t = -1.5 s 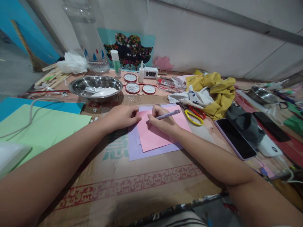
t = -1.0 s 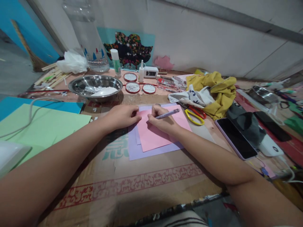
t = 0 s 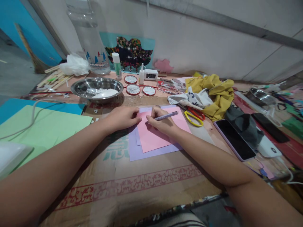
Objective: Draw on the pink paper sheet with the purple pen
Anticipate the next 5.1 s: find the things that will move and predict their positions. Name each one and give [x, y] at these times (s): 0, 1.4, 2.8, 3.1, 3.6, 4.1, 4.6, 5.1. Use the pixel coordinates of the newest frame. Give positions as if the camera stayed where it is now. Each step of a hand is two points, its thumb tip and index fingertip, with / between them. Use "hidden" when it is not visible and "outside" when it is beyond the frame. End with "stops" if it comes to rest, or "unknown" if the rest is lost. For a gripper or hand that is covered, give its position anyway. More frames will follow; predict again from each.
purple pen: [163, 117] [182, 105] [190, 116] stops
left hand: [142, 119]/[135, 120] [140, 120]/[134, 120] [166, 145]/[171, 133] [168, 146]/[171, 133] stops
right hand: [146, 117]/[153, 120] [161, 103]/[168, 108] [173, 113]/[179, 117] [170, 116]/[177, 119] stops

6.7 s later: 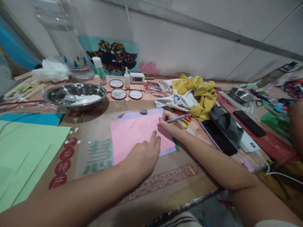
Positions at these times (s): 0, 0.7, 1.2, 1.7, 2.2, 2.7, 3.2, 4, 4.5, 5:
purple pen: [174, 120] [174, 120] [173, 120] [173, 122] [181, 113] [178, 116] [142, 114] [160, 128] [166, 117] [158, 129]
small gray-brown eraser: [143, 112] [143, 112] [143, 112] [143, 112] [143, 112] [143, 112] [142, 111] [156, 132] stops
right hand: [159, 118]/[165, 122] [159, 119]/[165, 122] [159, 122]/[165, 124] [157, 125]/[164, 127] [165, 110]/[171, 116] [166, 108]/[161, 117] [143, 114]/[140, 110] [159, 133]/[157, 131] [165, 119]/[164, 117] [158, 133]/[156, 131]

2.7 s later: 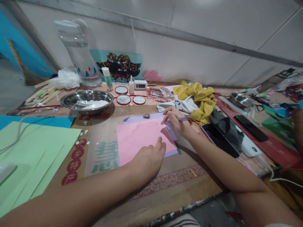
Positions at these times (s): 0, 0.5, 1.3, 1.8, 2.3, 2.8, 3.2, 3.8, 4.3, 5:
purple pen: [179, 119] [145, 117] [162, 131] [168, 121] [160, 132] [161, 129] [161, 130] [163, 127] [161, 126] [173, 109]
small gray-brown eraser: [146, 116] [145, 115] [158, 135] [158, 135] [158, 136] [159, 134] [160, 133] [161, 131] [162, 128] [165, 124]
left hand: [155, 155]/[164, 143] [156, 155]/[163, 142] [156, 155]/[161, 142] [155, 155]/[162, 143] [155, 155]/[161, 142] [155, 156]/[161, 142] [154, 156]/[161, 142] [154, 157]/[161, 143] [154, 156]/[161, 142] [161, 141]/[159, 137]
right hand: [167, 112]/[163, 120] [146, 118]/[143, 114] [161, 135]/[159, 134] [167, 123]/[166, 121] [160, 136]/[158, 134] [162, 134]/[161, 133] [161, 133]/[161, 133] [162, 130]/[162, 130] [162, 128]/[161, 128] [173, 108]/[164, 110]

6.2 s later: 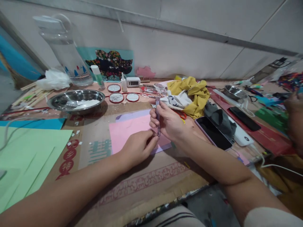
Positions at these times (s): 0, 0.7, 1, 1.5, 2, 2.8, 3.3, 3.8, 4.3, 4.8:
purple pen: [158, 117] [164, 114] stops
left hand: [158, 138]/[153, 145] [156, 139]/[159, 140] stops
right hand: [157, 103]/[153, 102] [171, 79]/[175, 93] [169, 81]/[173, 93] [170, 79]/[173, 94] [169, 80]/[173, 94] [170, 81]/[174, 94] [169, 83]/[175, 96] [168, 83]/[175, 96] [168, 84]/[175, 96] [168, 81]/[174, 96]

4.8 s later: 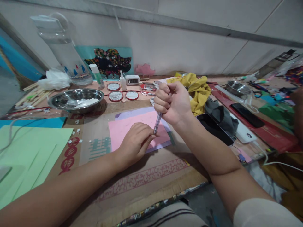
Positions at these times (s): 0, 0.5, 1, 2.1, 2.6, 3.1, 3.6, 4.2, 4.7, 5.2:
purple pen: [161, 113] [161, 113] [161, 113] [170, 114] [168, 115] stops
left hand: [155, 136]/[158, 138] [155, 136]/[158, 138] [156, 136]/[158, 138] [155, 146]/[156, 137] stops
right hand: [165, 77]/[172, 92] [166, 77]/[172, 92] [165, 74]/[168, 92] [153, 113]/[161, 116] [153, 115]/[159, 117] [153, 115]/[159, 118] [153, 115]/[159, 118] [154, 117]/[159, 118] [154, 117]/[160, 119] [154, 115]/[160, 118]

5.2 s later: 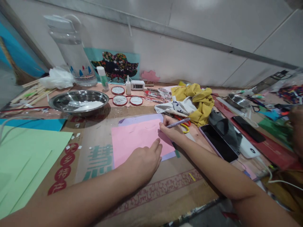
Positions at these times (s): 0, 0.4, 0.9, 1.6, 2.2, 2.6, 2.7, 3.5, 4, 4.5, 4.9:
purple pen: [174, 125] [173, 125] [174, 125] [173, 126] [171, 127] [175, 129] [178, 136] [168, 146] [167, 141] stops
right hand: [160, 123]/[165, 127] [159, 125]/[165, 127] [159, 126]/[165, 129] [158, 127]/[165, 129] [164, 118]/[163, 115] [165, 120]/[166, 122] [163, 129]/[160, 126] [160, 134]/[157, 135] [161, 131]/[158, 132] [160, 131]/[157, 130] [159, 130]/[156, 130]

